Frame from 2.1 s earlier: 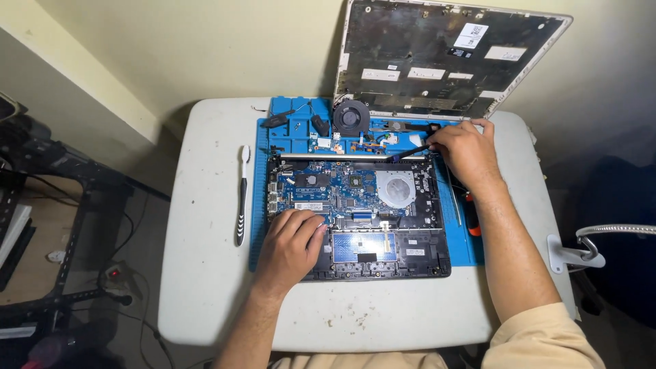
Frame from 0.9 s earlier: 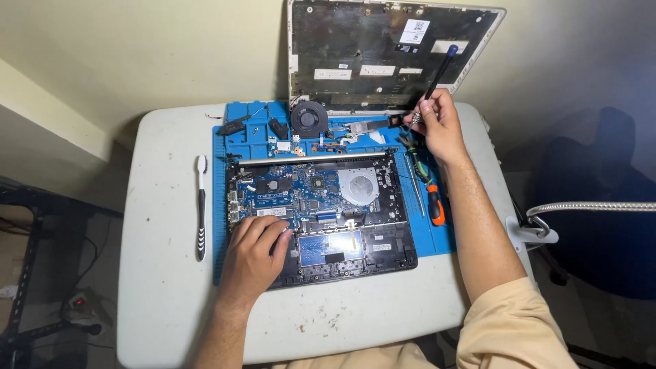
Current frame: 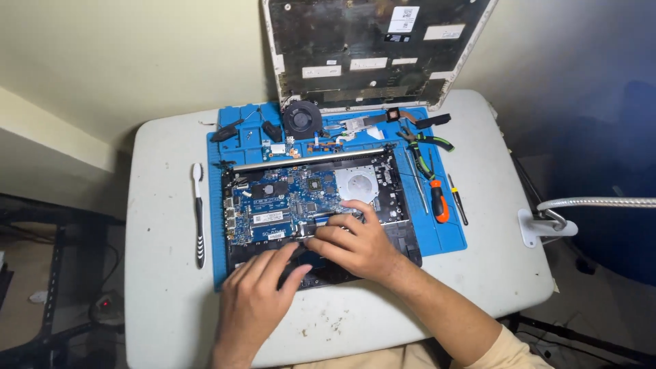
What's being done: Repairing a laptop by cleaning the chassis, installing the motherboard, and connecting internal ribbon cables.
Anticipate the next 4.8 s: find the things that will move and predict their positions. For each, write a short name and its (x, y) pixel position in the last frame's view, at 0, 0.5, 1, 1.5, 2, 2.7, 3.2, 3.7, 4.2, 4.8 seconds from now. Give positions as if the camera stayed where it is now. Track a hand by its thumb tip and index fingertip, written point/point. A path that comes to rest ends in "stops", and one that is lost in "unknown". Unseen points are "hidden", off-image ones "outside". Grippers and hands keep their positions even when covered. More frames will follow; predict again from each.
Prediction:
left hand: (309, 269)/(295, 247) (298, 249)/(291, 241) stops
right hand: (313, 240)/(310, 240) (338, 230)/(348, 210) (333, 226)/(342, 219) (346, 216)/(365, 193) (357, 201)/(363, 191) (330, 230)/(334, 225) (327, 227)/(335, 216) (335, 226)/(330, 221) (329, 231)/(336, 219) (327, 230)/(335, 220)

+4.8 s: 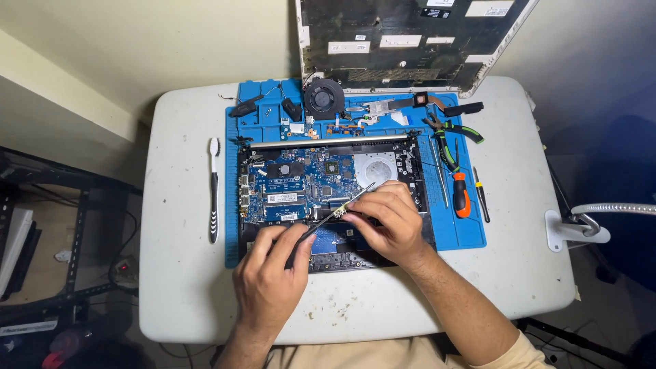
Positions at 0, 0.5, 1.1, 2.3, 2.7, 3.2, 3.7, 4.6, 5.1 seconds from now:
black precision screwdriver with blue cap: (316, 227) (320, 228) (323, 229) (317, 232) (318, 233) (301, 232) (321, 234) (311, 234) (310, 229)
left hand: (310, 236)/(305, 228) (314, 240)/(309, 231) (314, 242)/(311, 234) (316, 240)/(313, 232) (318, 240)/(313, 231) (298, 241)/(295, 233) (314, 242)/(314, 236) (309, 242)/(306, 235) (308, 239)/(303, 228)
right hand: (342, 216)/(351, 207) (344, 219)/(353, 208) (347, 222)/(363, 213) (351, 210)/(348, 211) (350, 216)/(351, 216) (388, 184)/(398, 178) (385, 184)/(393, 175) (376, 190)/(381, 181) (379, 190)/(385, 176)

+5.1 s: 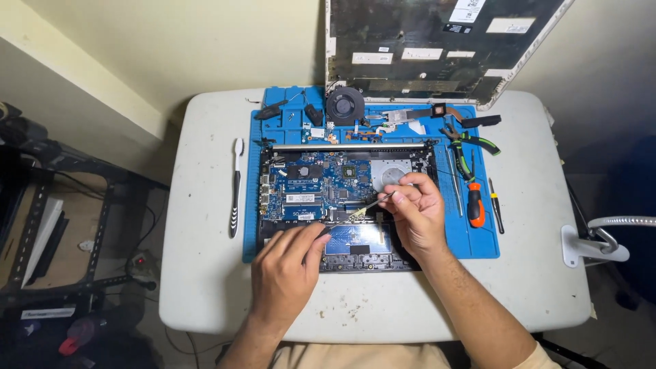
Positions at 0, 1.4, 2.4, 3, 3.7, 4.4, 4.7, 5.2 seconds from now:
black precision screwdriver with blue cap: (328, 230) (319, 174) (356, 168) (393, 167) (407, 168) hidden hidden hidden
left hand: (326, 238)/(322, 227) (322, 178)/(335, 179) (352, 167)/(356, 169) (395, 174)/(394, 174) (409, 179)/(409, 178) (431, 169)/(430, 169) (430, 174)/(425, 171) (429, 176)/(424, 169)
right hand: (395, 196)/(401, 183) (399, 216)/(405, 196) (408, 212)/(412, 194) (407, 211)/(414, 195) (407, 211)/(416, 196) (406, 214)/(414, 194) stops

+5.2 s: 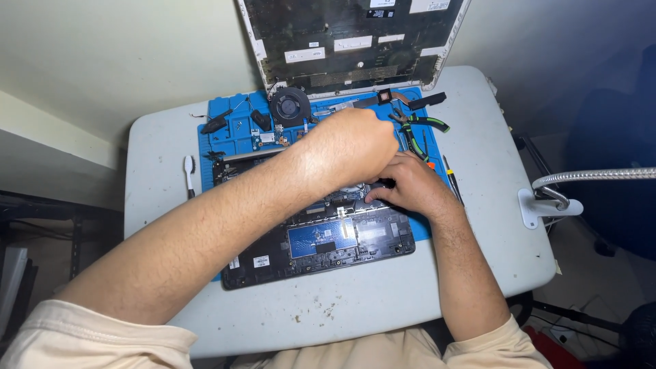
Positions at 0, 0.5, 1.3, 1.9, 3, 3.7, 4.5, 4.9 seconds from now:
black precision screwdriver with blue cap: hidden hidden (337, 169) (273, 233) (289, 237) stops
left hand: (375, 162)/(368, 157) (373, 162)/(367, 157) (329, 156)/(326, 163) (268, 244)/(262, 254) (287, 245)/(276, 255) (290, 245)/(275, 251) (295, 241)/(278, 242) (296, 243)/(279, 244)
right hand: (363, 204)/(365, 183) (361, 203)/(364, 182) (365, 202)/(369, 186) (306, 226)/(309, 211) (306, 229)/(311, 217) (319, 222)/(319, 215) (322, 212)/(316, 209) (324, 212)/(317, 214)

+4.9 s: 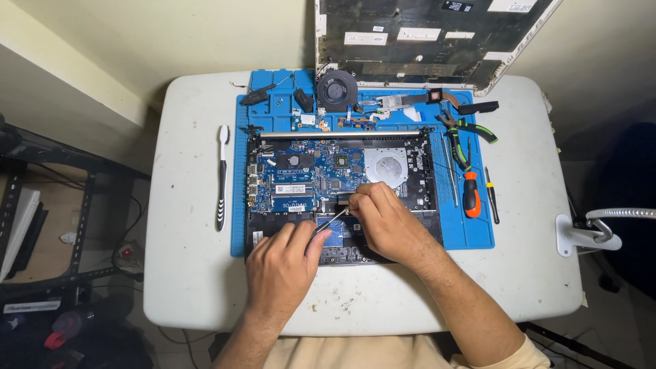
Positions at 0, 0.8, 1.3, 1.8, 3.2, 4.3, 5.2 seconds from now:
black precision screwdriver with blue cap: (321, 228) (321, 229) (305, 218) (320, 236) (316, 234) (305, 229) (313, 226)
left hand: (331, 234)/(313, 232) (331, 234)/(313, 232) (299, 230)/(286, 232) (315, 244)/(303, 248) (311, 242)/(298, 244) (304, 242)/(289, 233) (309, 236)/(303, 227)
right hand: (362, 207)/(354, 207) (365, 207)/(357, 211) (398, 188)/(395, 187) (392, 194)/(390, 194) (387, 191)/(387, 194) (376, 194)/(376, 198) (382, 189)/(380, 187)

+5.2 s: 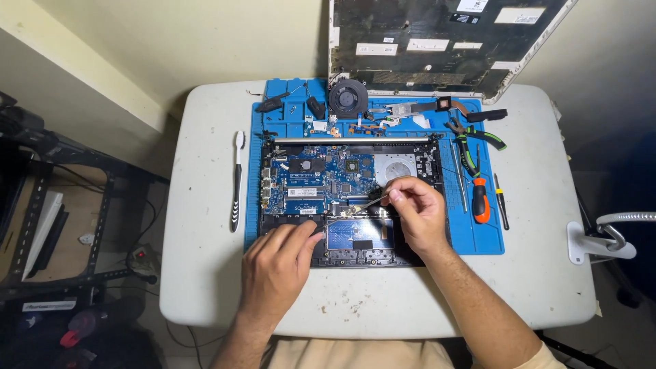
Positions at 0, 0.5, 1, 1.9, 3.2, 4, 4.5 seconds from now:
black precision screwdriver with blue cap: (324, 228) (231, 206) (268, 205) hidden hidden hidden hidden
left hand: (321, 237)/(315, 228) (235, 209)/(230, 204) (263, 202)/(275, 205) (308, 208)/(307, 213) (332, 197)/(324, 204) (338, 194)/(333, 199) (331, 197)/(324, 203)
right hand: (391, 194)/(389, 191) (364, 209)/(367, 191) (336, 251)/(336, 214) (338, 253)/(334, 217) (337, 253)/(342, 220) stops

